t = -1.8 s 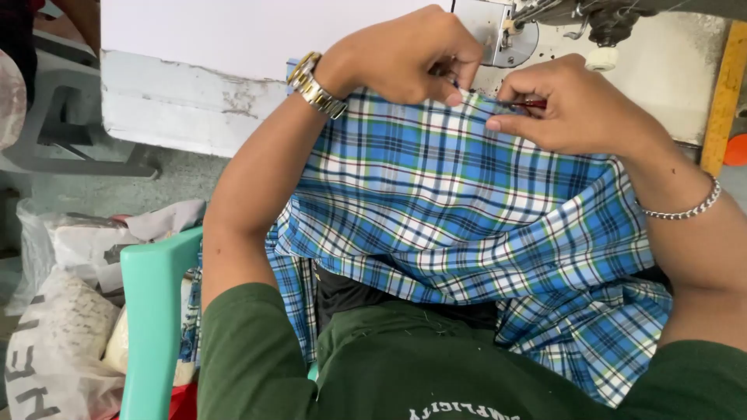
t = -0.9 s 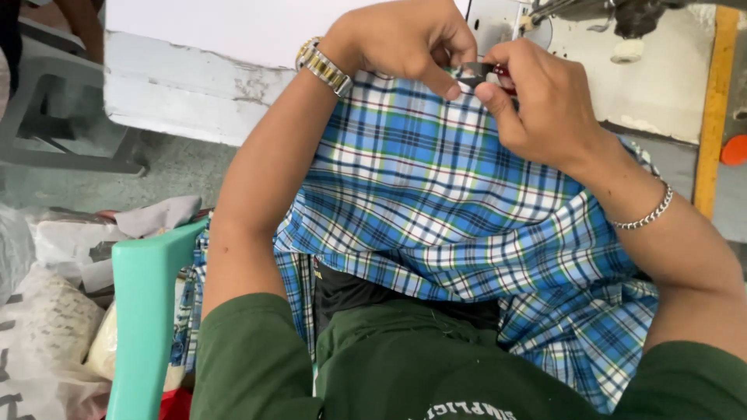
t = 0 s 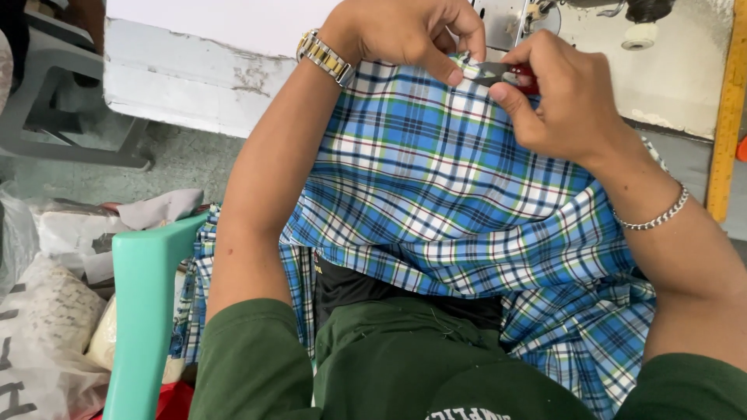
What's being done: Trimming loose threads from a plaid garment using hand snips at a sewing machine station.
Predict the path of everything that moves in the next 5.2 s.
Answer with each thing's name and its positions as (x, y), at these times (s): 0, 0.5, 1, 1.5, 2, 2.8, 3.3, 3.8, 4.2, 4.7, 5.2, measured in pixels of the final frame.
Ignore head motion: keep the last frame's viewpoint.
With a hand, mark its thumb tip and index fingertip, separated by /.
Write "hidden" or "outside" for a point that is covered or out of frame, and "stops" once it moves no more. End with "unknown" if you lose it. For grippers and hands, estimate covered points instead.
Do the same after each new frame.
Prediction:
red-handled thread snips: (509, 75) (569, 64) (550, 86) (563, 76) (562, 91) (543, 91) (543, 96) (543, 96) (544, 96) (536, 91) (534, 91)
left hand: (469, 86)/(475, 78) (462, 87)/(490, 82) (466, 87)/(500, 81) (463, 98)/(503, 91) (465, 96)/(507, 90) (466, 93)/(517, 81) stops
right hand: (492, 85)/(514, 67) (548, 72)/(558, 53) (533, 114)/(545, 84) (545, 99)/(557, 69) (547, 117)/(553, 91) (525, 103)/(544, 101) (528, 105)/(546, 107) (534, 104)/(543, 103) (539, 99)/(553, 111) (516, 111)/(532, 84) (516, 102)/(542, 100)

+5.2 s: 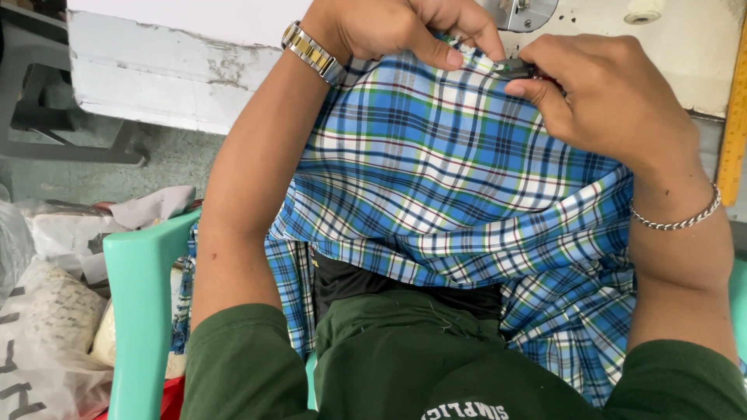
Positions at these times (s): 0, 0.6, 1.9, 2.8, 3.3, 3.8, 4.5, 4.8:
red-handled thread snips: (531, 71) (529, 71) (522, 73) (518, 74) (514, 75) (511, 76) (505, 77) (504, 76)
left hand: (467, 68)/(505, 63) (467, 68)/(506, 61) (470, 71)/(495, 67) (468, 73)/(494, 69) (466, 76)/(476, 68) (466, 80)/(480, 71) (465, 86)/(479, 70) (465, 87)/(479, 70)
right hand: (512, 84)/(539, 80) (507, 81)/(545, 82) (500, 81)/(520, 74) (497, 77)/(514, 78) (491, 88)/(514, 74) (488, 83)/(508, 76) (481, 84)/(502, 79) (474, 88)/(495, 74)

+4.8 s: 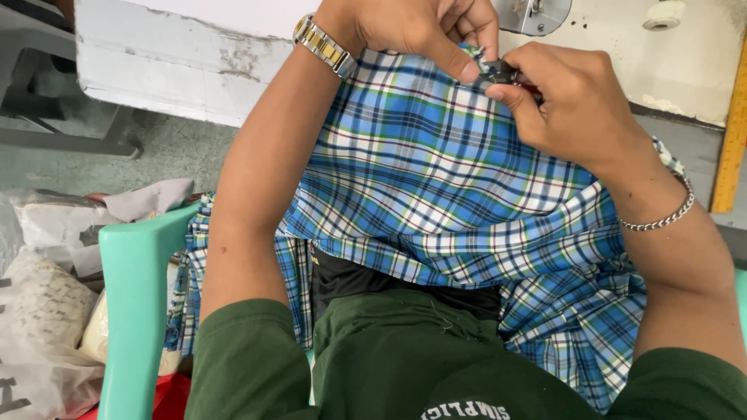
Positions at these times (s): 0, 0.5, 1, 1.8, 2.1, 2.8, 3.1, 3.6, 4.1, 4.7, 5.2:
blue plaid garment: (462, 182) (462, 182) (461, 181) (454, 178) (455, 178) (453, 179) (453, 180) (452, 181) (450, 182) stops
red-handled thread snips: (517, 76) (517, 76) (517, 70) (502, 55) (505, 60) (503, 56) (500, 58) (498, 58) (498, 60) (495, 63) (487, 64)
left hand: (480, 85)/(494, 69) (480, 84)/(488, 70) (481, 85)/(486, 65) (472, 76)/(475, 57) (471, 77)/(476, 52) (470, 78)/(453, 45) (471, 78)/(457, 48) (470, 78)/(455, 52) (464, 81)/(460, 47) (459, 84)/(460, 52) (456, 87)/(442, 63)
right hand: (487, 87)/(508, 74) (489, 88)/(509, 72) (494, 73)/(516, 74) (482, 66)/(517, 69) (484, 65)/(508, 64) (478, 63)/(504, 54) (475, 62)/(496, 57) (472, 63)/(494, 56) (472, 62)/(493, 61) (469, 64)/(490, 59) (457, 69)/(479, 58)

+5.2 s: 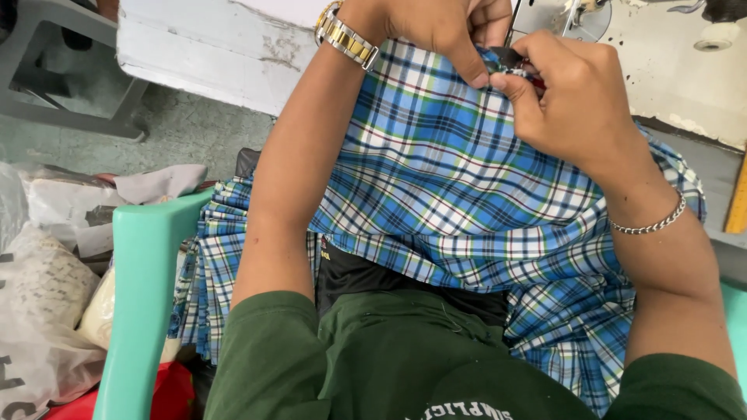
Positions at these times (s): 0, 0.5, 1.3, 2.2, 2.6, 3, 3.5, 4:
red-handled thread snips: (525, 69) (525, 58) (516, 57) (518, 58) (516, 58) (513, 55) stops
left hand: (491, 90)/(479, 65) (487, 76)/(480, 47) (476, 68)/(488, 47) (478, 71)/(483, 51) (476, 70)/(483, 51) (472, 72)/(481, 43) (469, 68)/(481, 41) (473, 69)/(470, 50)
right hand: (495, 72)/(517, 62) (499, 71)/(525, 55) (494, 67)/(515, 64) (487, 59)/(515, 57) (487, 62)/(507, 59) (488, 54)/(512, 62) (478, 59)/(505, 56) (474, 58)/(504, 56)

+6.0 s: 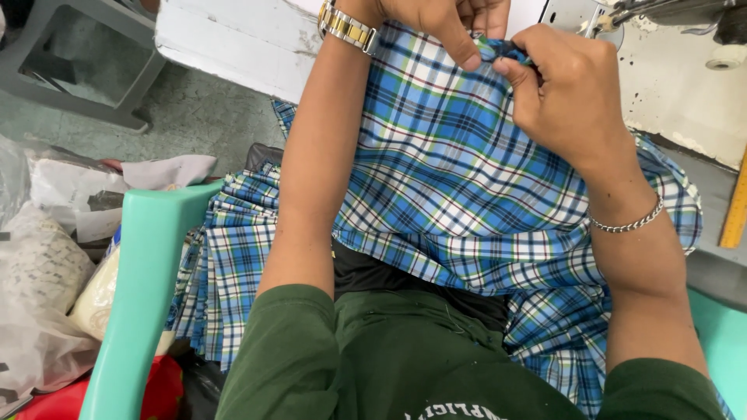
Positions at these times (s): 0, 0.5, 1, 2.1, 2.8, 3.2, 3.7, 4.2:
blue plaid garment: (470, 178) (473, 180) (477, 178) (485, 172) (495, 171) (491, 171) stops
red-handled thread snips: (522, 57) (521, 60) (536, 59) (560, 42) (568, 47) (565, 51) stops
right hand: (498, 52)/(519, 63) (494, 60)/(519, 59) (510, 54)/(533, 68) (543, 55)/(570, 56) (537, 57)/(558, 54) (531, 58)/(553, 52) (536, 50)/(553, 51) (532, 50)/(549, 50)

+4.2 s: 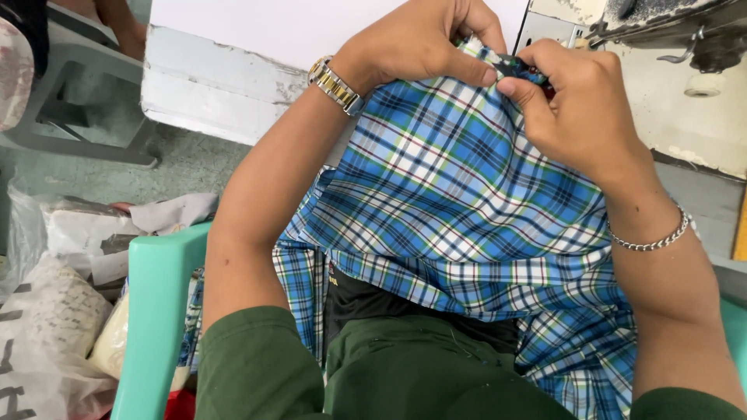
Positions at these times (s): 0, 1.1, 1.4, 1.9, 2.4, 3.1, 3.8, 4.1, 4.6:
left hand: (502, 83)/(502, 78) (501, 81)/(503, 70) (500, 79)/(507, 70) (496, 77)/(506, 68) (498, 80)/(501, 76) (503, 84)/(496, 79) (506, 90)/(484, 82) (504, 82)/(487, 73) (505, 84)/(496, 74)
right hand: (502, 79)/(520, 78) (507, 85)/(524, 77) (512, 91)/(527, 81) (508, 92)/(526, 80) (509, 83)/(526, 89) stops

